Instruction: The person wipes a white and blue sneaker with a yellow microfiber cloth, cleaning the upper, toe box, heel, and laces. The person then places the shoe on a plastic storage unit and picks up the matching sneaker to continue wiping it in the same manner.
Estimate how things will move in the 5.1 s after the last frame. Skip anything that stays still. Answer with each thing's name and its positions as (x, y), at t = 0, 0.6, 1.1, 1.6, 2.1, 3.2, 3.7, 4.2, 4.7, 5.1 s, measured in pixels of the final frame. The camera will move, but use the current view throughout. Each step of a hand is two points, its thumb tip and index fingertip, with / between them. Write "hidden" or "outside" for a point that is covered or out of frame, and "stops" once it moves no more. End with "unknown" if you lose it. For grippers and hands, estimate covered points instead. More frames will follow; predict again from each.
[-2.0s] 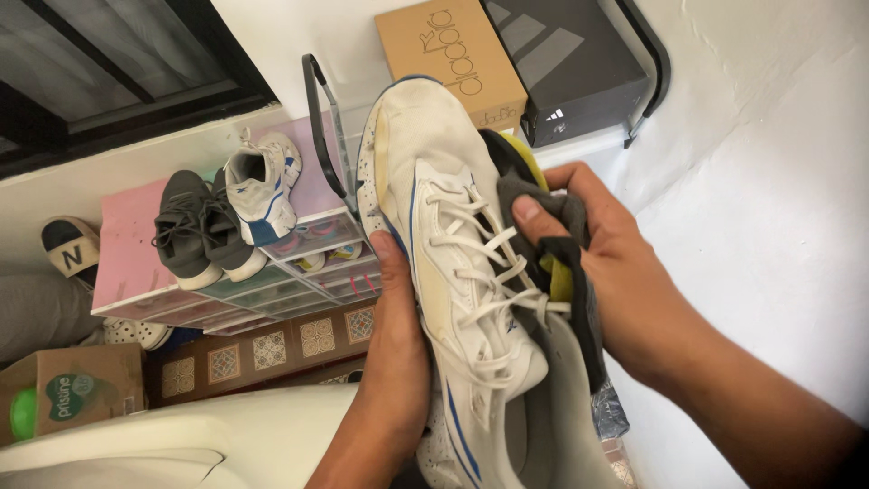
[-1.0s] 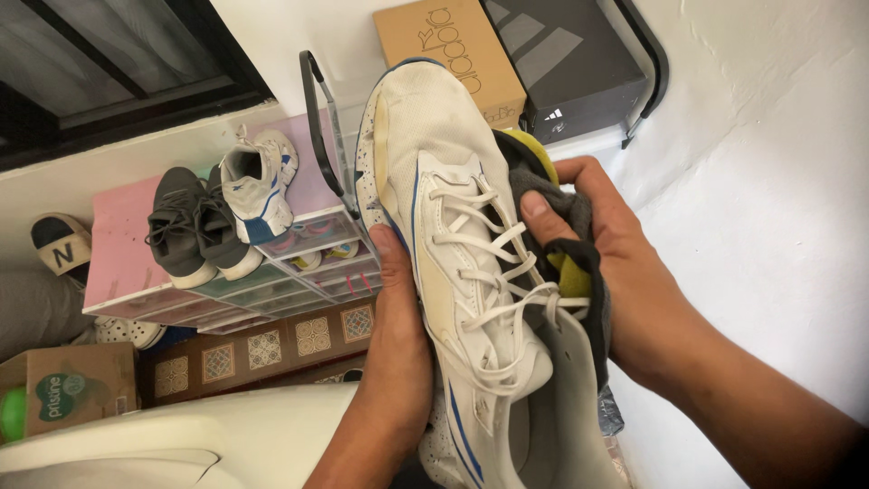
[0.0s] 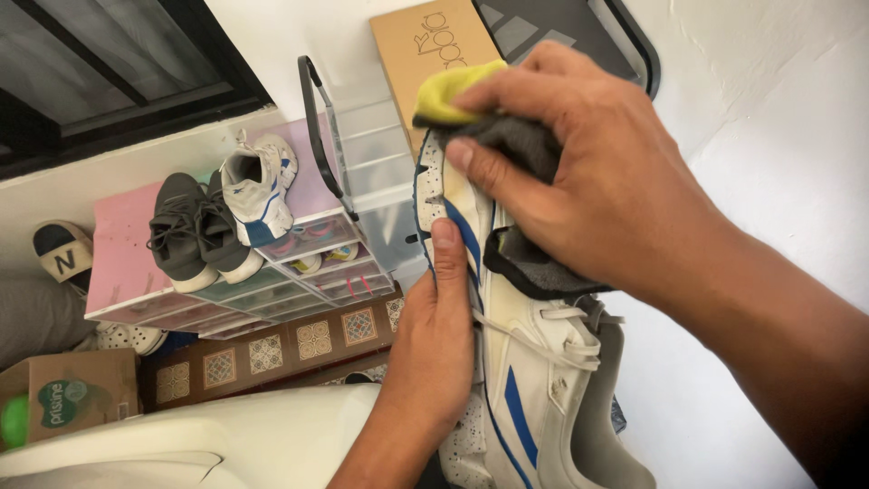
white and blue sneaker: (523, 326) (527, 342) (527, 323) (522, 313) (523, 312) (499, 303) (523, 299) (528, 267) (558, 221) (535, 206)
yellow and grey microfiber cloth: (505, 156) (483, 191) (489, 170) (484, 147) (484, 177) (506, 267) (530, 257) (526, 273) (558, 290) (557, 301)
left hand: (434, 231)/(493, 272) (427, 238)/(478, 259) (428, 228)/(469, 241) (424, 230)/(478, 248) (421, 236)/(469, 257) (423, 225)/(475, 243) (462, 200)/(480, 229) (439, 196)/(512, 232) (450, 173)/(518, 219) (427, 170)/(502, 206)
right hand: (457, 176)/(460, 133) (457, 234)/(445, 197) (456, 199)/(451, 159) (454, 199)/(444, 160) (473, 220)/(458, 187) (501, 322)/(498, 293) (529, 314)/(535, 275) (538, 348)/(526, 304) (552, 364)/(544, 309) (583, 376)/(567, 325)

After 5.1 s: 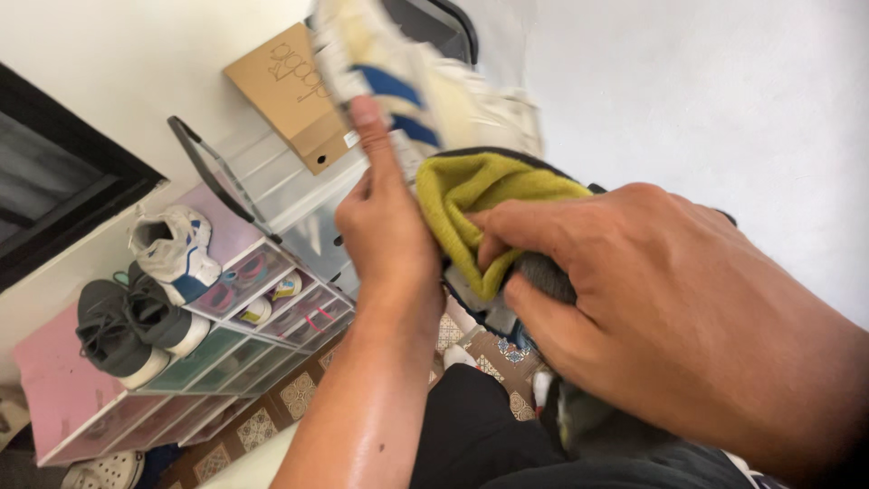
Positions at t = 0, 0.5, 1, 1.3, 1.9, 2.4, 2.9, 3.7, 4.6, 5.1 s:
white and blue sneaker: (468, 136) (450, 125) (441, 107) (430, 108) (433, 146) (454, 155) (499, 142) (498, 136) (426, 118) (378, 119)
yellow and grey microfiber cloth: (502, 217) (499, 193) (471, 122) (465, 150) (439, 60) (476, 49) (566, 143) (559, 205) (470, 62) (350, 96)
left hand: (357, 103)/(437, 147) (342, 87)/(419, 130) (360, 76)/(431, 125) (357, 61)/(424, 114) (375, 107)/(459, 98) (370, 135)/(462, 114) (424, 104)/(451, 151) (498, 59)/(460, 84) outside/(418, 25) outside/(398, 13)
right hand: (537, 279)/(515, 241) (514, 252)/(492, 208) (469, 198)/(459, 165) (457, 227)/(437, 176) (435, 144)/(416, 85) (462, 72)/(458, 7) (537, 22)/(530, 82) (543, 27)/(516, 85) (462, 78)/(458, 45) (461, 166)/(429, 143)

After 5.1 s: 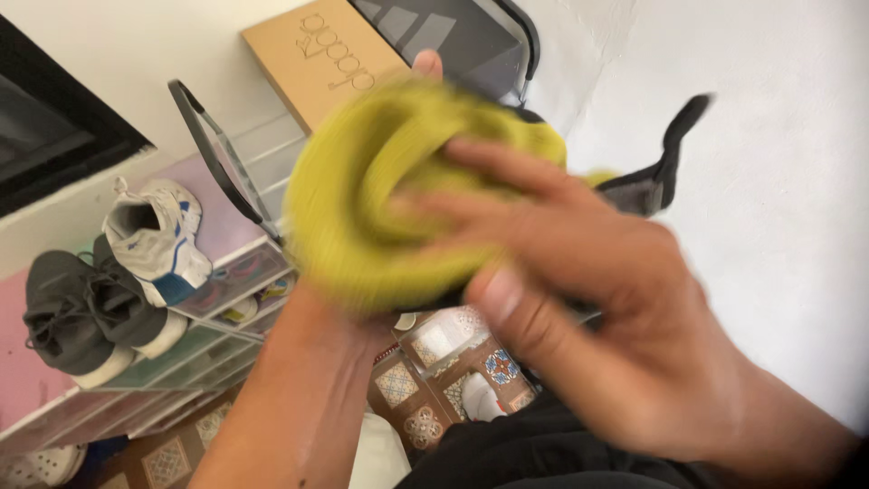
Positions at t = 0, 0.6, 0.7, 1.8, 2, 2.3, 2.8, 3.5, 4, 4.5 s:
white and blue sneaker: (441, 204) (459, 211) (460, 196) (448, 195) (462, 194) (450, 243) (446, 241) (474, 198) (441, 199) (449, 188)
yellow and grey microfiber cloth: (414, 183) (476, 130) (533, 163) (510, 128) (541, 132) (497, 145) (499, 135) (589, 166) (529, 160) (567, 147)
left hand: (413, 54)/(466, 90) (398, 83)/(432, 82) (402, 68)/(435, 83) (368, 56)/(405, 68) (387, 67)/(413, 73) (403, 71)/(409, 78) (392, 48)/(420, 71) (415, 37)/(438, 57) (395, 49)/(422, 72) (375, 46)/(408, 47)
right hand: (553, 267)/(500, 228) (553, 197)/(502, 162) (552, 173)/(512, 168) (587, 206)/(532, 186) (600, 215)/(540, 188) (587, 191)/(533, 159) (588, 259)/(523, 224) (589, 144)/(539, 102) (583, 232)/(531, 223) (589, 204)/(551, 231)

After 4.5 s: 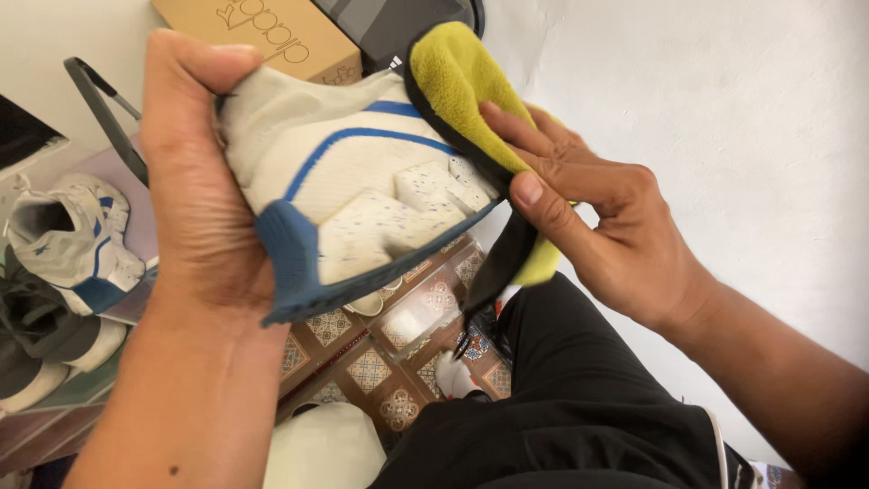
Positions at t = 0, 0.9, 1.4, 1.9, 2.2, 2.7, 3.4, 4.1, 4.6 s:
white and blue sneaker: (360, 183) (379, 233) (390, 227) (451, 226) (552, 205) (760, 260) (765, 281) (757, 282) (806, 294)
yellow and grey microfiber cloth: (475, 122) (402, 145) (456, 122) (523, 112) (687, 141) outside outside outside outside
left hand: (234, 36)/(276, 32) (268, 106)/(319, 101) (272, 108)/(322, 127) (348, 51)/(400, 105) (461, 10)/(503, 82) outside (744, 170)/(626, 211) (809, 204)/(766, 171) (840, 213)/(835, 170)
right hand: (504, 183)/(479, 216) (476, 188)/(428, 163) (520, 180)/(499, 146) (593, 191)/(546, 186) (738, 165)/(653, 163) outside/(864, 217) outside outside outside

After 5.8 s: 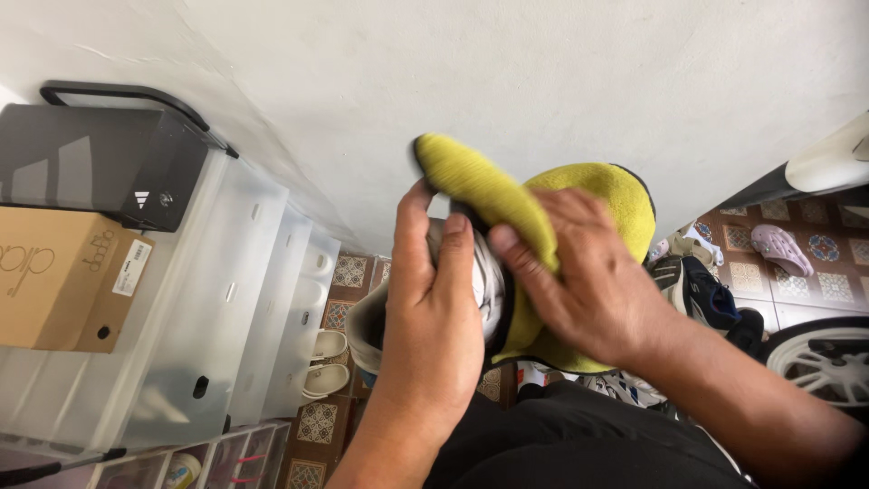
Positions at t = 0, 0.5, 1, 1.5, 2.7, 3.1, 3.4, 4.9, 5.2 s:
white and blue sneaker: (482, 283) (488, 277) (480, 273) (455, 276) (447, 284) (450, 282) (472, 273) stops
yellow and grey microfiber cloth: (543, 238) (542, 222) (534, 242) (513, 227) (513, 213) (510, 217) (532, 228) (527, 243) (524, 230)
left hand: (459, 223)/(453, 180) (443, 220)/(448, 180) (437, 221)/(437, 178) (411, 215)/(414, 169) (418, 219)/(425, 176) (429, 222)/(435, 174) (437, 222)/(440, 171) (423, 221)/(432, 182) (424, 216)/(429, 176)
right hand: (518, 230)/(519, 215) (512, 216)/(525, 190) (503, 226)/(514, 196) (497, 239)/(502, 195) (478, 242)/(479, 213) (482, 240)/(487, 202) (500, 222)/(525, 192) (493, 221)/(516, 228) (478, 221)/(492, 191)

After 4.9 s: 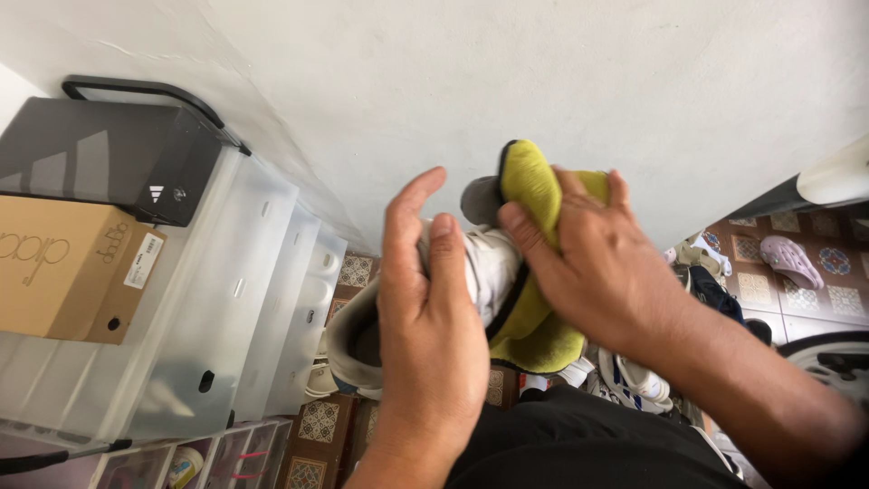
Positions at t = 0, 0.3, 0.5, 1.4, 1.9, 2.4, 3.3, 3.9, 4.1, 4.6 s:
white and blue sneaker: (482, 278) (487, 274) (471, 283) (468, 285) (452, 280) (464, 269) (461, 268) (458, 279) (459, 275) (463, 274)
yellow and grey microfiber cloth: (540, 244) (538, 230) (541, 217) (536, 244) (525, 219) (526, 240) (520, 247) (522, 251) (528, 252) (536, 250)
left hand: (438, 218)/(448, 180) (440, 214)/(445, 174) (431, 213)/(442, 171) (437, 215)/(435, 179) (419, 204)/(427, 165) (424, 210)/(424, 172) (412, 206)/(416, 172) (414, 211)/(413, 182) (416, 207)/(407, 174) (414, 212)/(392, 177)
right hand: (507, 221)/(529, 229) (493, 220)/(507, 191) (469, 217)/(482, 194) (486, 271)/(484, 238) (462, 248)/(469, 246) (497, 212)/(518, 234) (487, 209)/(504, 210) (476, 363)/(477, 234) (479, 347)/(493, 241) (478, 333)/(501, 252)

